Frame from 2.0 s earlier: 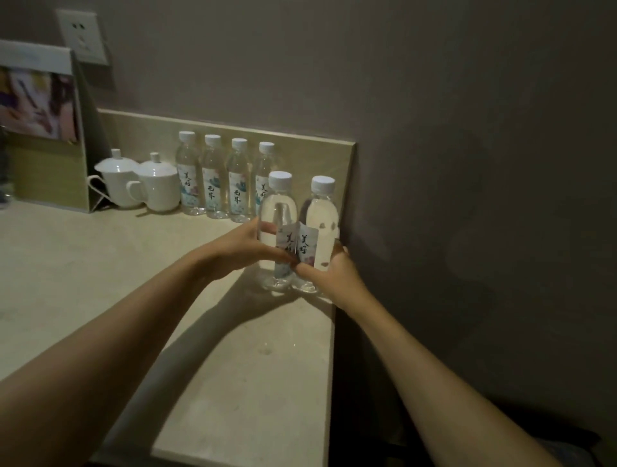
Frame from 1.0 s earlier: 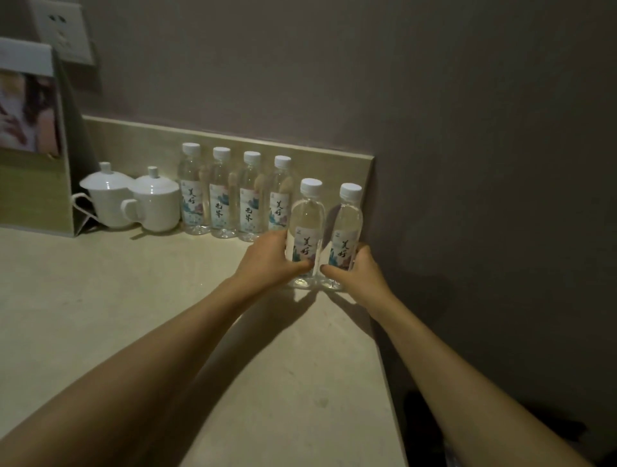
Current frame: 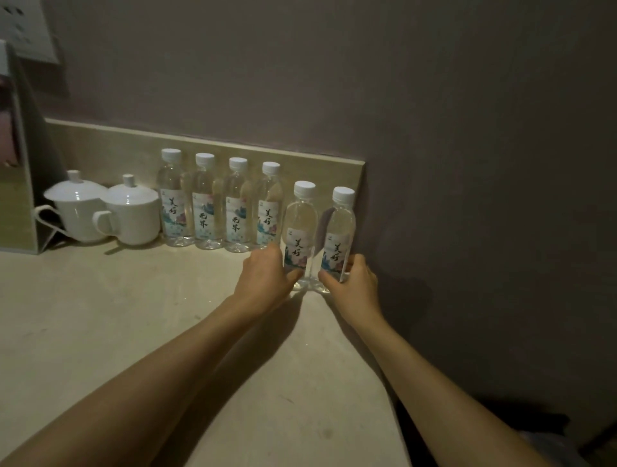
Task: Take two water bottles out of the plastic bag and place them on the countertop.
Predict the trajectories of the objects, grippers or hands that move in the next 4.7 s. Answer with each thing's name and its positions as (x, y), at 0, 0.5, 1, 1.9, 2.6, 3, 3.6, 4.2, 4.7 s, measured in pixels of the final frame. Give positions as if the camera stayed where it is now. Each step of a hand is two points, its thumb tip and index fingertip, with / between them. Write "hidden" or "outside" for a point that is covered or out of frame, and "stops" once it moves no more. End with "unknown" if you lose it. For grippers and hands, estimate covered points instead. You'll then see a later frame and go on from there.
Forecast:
clear water bottle with white cap: (299, 237) (299, 226) (299, 218) (298, 212) (299, 211) (299, 212) (298, 211) (298, 211) hidden
clear water bottle with white cap: (336, 241) (333, 229) (330, 221) (327, 216) (327, 214) (328, 216) (328, 214) (328, 214) hidden
left hand: (302, 269)/(286, 256) (302, 255)/(288, 243) (299, 245)/(288, 236) (300, 238)/(288, 234) (297, 237)/(289, 233) (294, 241)/(290, 242) (330, 249)/(331, 258) (482, 287)/(475, 297) (600, 397)/(592, 412)
right hand: (320, 271)/(340, 258) (317, 258)/(337, 249) (316, 249)/(335, 240) (315, 241)/(334, 232) (316, 239)/(334, 231) (314, 241)/(335, 232) (359, 255)/(368, 251) (508, 306)/(509, 312) (592, 400)/(596, 404)

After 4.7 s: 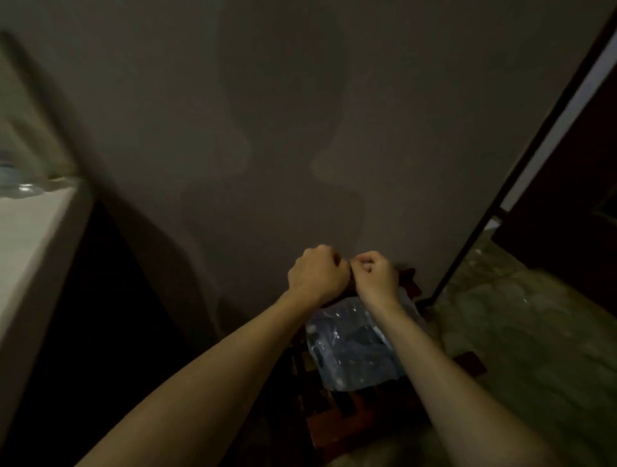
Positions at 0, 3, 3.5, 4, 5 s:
clear water bottle with white cap: hidden hidden hidden (367, 321) (380, 345)
clear water bottle with white cap: hidden (378, 339) (381, 350) (385, 350) (402, 338)
right hand: (351, 260)/(351, 263) (377, 349)/(377, 343) (376, 352)/(377, 351) (377, 351)/(379, 346) (390, 336)/(393, 342)

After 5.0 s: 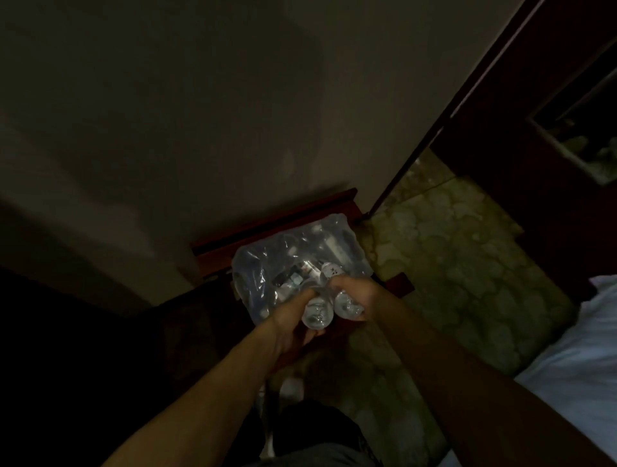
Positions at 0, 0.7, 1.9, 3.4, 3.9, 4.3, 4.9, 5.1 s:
clear water bottle with white cap: (313, 299) (350, 290) hidden hidden hidden hidden hidden hidden
clear water bottle with white cap: (339, 287) (386, 278) hidden hidden hidden hidden hidden hidden
left hand: (320, 288)/(330, 306) (377, 329)/(368, 290) unknown
right hand: (326, 288)/(328, 290) (380, 298)/(372, 269) unknown

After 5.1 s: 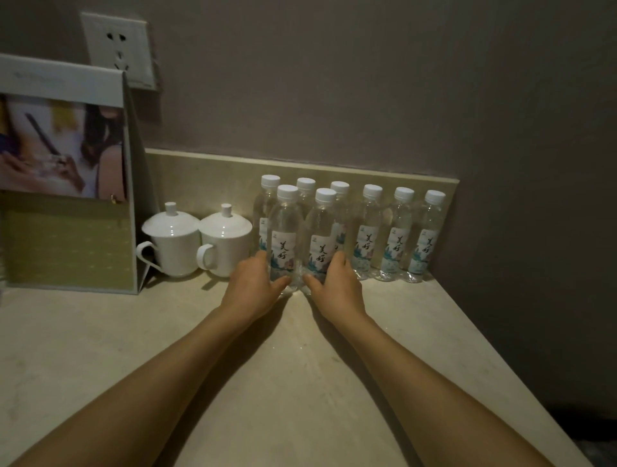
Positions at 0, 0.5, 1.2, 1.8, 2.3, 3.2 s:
left hand: (288, 277)/(277, 257) (289, 276)/(276, 257) (288, 277)/(278, 257) (292, 263)/(269, 257) (426, 287)/(420, 298) outside
right hand: (305, 272)/(327, 256) (306, 272)/(329, 256) (304, 272)/(329, 257) (314, 264)/(338, 255) (469, 286)/(472, 281) outside

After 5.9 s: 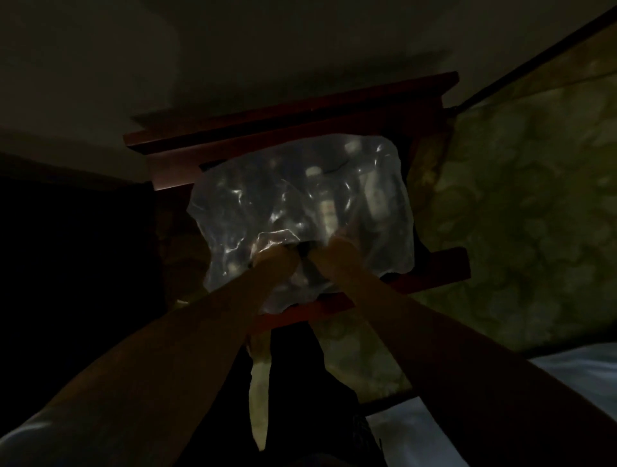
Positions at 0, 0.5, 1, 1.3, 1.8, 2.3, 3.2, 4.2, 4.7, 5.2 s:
clear water bottle with white cap: hidden hidden (307, 262) (316, 275) (285, 287) (252, 334) hidden hidden hidden hidden
clear water bottle with white cap: (325, 209) (322, 246) (341, 264) (360, 283) (351, 317) (339, 333) hidden hidden hidden hidden
right hand: (311, 246)/(321, 246) (296, 243)/(298, 251) (344, 257)/(341, 265) (365, 270)/(356, 284) (352, 308)/(353, 304) (328, 321)/(350, 309) unknown

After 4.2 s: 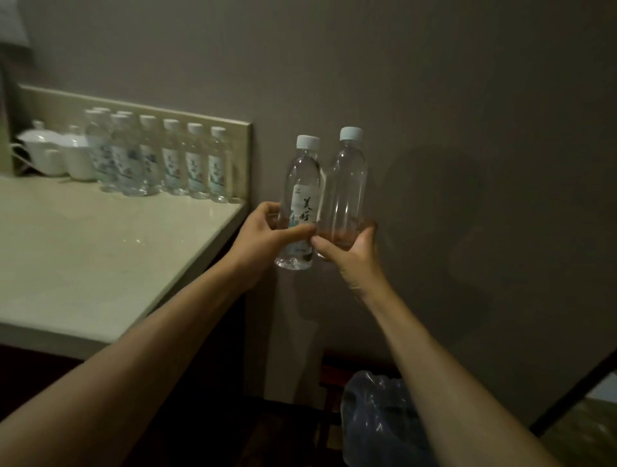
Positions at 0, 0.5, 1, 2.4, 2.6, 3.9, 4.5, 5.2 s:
clear water bottle with white cap: (300, 203) (155, 167) (117, 173) (139, 171) (146, 168) (157, 162) stops
clear water bottle with white cap: (342, 195) (211, 170) (163, 177) (168, 174) (172, 171) (183, 167) stops
left hand: (314, 229)/(294, 213) (157, 196)/(162, 173) (118, 196)/(123, 175) (141, 191)/(133, 178) (145, 187)/(141, 178) (156, 177)/(147, 187) stops
right hand: (312, 240)/(346, 219) (169, 206)/(213, 191) (135, 204)/(167, 186) (147, 193)/(172, 187) (152, 188)/(179, 183) (164, 182)/(196, 176) stops

